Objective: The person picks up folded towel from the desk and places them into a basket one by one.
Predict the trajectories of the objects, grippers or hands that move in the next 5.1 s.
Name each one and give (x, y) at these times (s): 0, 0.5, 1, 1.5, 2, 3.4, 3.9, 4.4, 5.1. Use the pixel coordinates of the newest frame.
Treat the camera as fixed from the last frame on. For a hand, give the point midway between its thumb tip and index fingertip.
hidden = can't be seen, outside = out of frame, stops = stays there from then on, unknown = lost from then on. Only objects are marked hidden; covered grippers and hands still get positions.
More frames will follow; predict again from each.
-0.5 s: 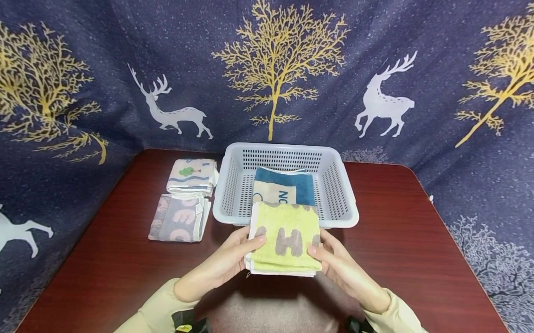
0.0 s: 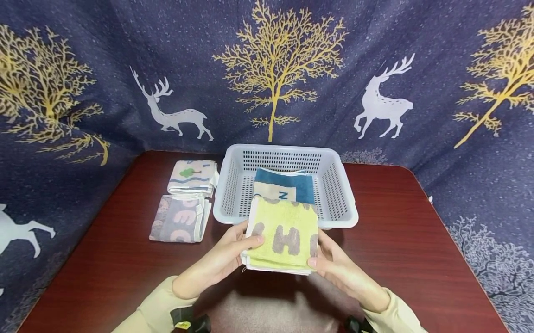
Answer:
folded yellow towel with gray letters: (282, 235) (281, 231) (282, 226) (285, 216) (284, 208) (285, 191) stops
left hand: (266, 232) (262, 226) (262, 222) (256, 215) (255, 207) (259, 194) (258, 192) (257, 189) (265, 189)
right hand: (304, 241) (300, 239) (302, 234) (313, 225) (312, 218) (311, 200) (308, 197) stops

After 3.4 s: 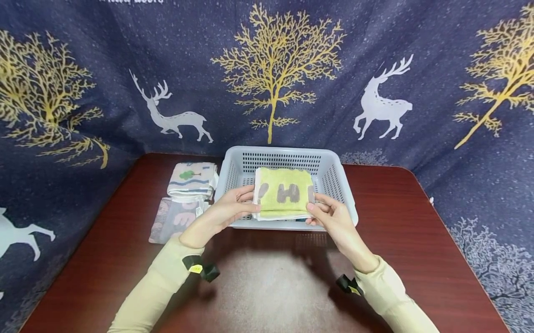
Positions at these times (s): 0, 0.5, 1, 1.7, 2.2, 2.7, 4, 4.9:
left hand: (258, 196) (257, 194) (257, 191) (264, 191) (275, 191) (272, 187) (271, 191) (262, 211)

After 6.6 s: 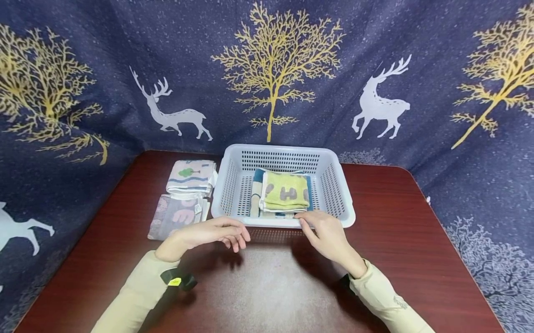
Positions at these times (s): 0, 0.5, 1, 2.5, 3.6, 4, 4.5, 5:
folded gray towel with pink letters: (179, 216) (179, 216) (179, 216) (185, 223) (186, 222) (185, 224) (183, 230) (186, 239)
left hand: (243, 238) (192, 224) (160, 201) (182, 207) (186, 213) (186, 215) (184, 218) (183, 226)

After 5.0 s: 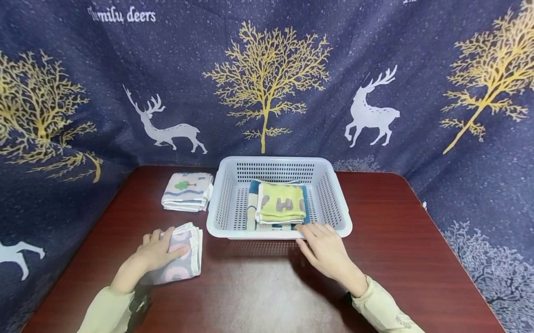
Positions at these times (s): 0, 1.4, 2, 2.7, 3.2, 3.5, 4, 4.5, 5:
folded gray towel with pink letters: (178, 256) hidden (204, 294) (218, 299) (222, 299) (223, 299) (230, 302) (242, 307) (253, 309)
right hand: (295, 234) (305, 234) stops

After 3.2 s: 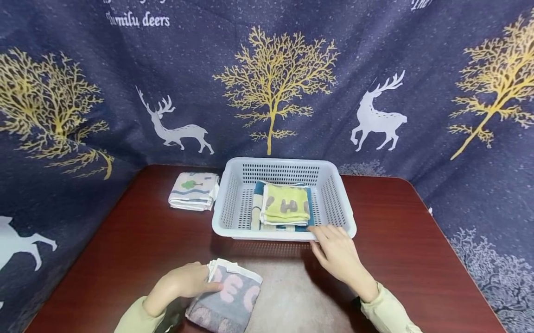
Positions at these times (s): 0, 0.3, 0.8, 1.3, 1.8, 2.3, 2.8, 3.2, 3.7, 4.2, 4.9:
folded gray towel with pink letters: (226, 297) (227, 297) (234, 299) (245, 305) (256, 307) (258, 307) (263, 307) (273, 309) (277, 307) stops
left hand: (214, 291) (214, 290) (219, 291) (223, 290) (230, 302) (232, 294) (238, 293) (245, 299) (247, 298) (250, 286) (252, 284)
right hand: (309, 236) (310, 235) (309, 236) (309, 237) (310, 237) (312, 240) (316, 244) (321, 255) (316, 281) (313, 291) (306, 289)

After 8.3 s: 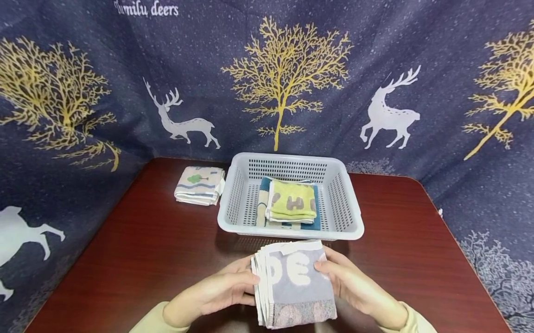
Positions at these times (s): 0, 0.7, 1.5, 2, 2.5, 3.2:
folded gray towel with pink letters: (294, 284) (292, 269) (289, 246) (287, 228) (288, 210) (289, 193)
left hand: (266, 270) (265, 257) (264, 234) (263, 220) (265, 208) (267, 188)
right hand: (309, 262) (309, 250) (309, 235) (309, 220) (318, 209) (317, 190)

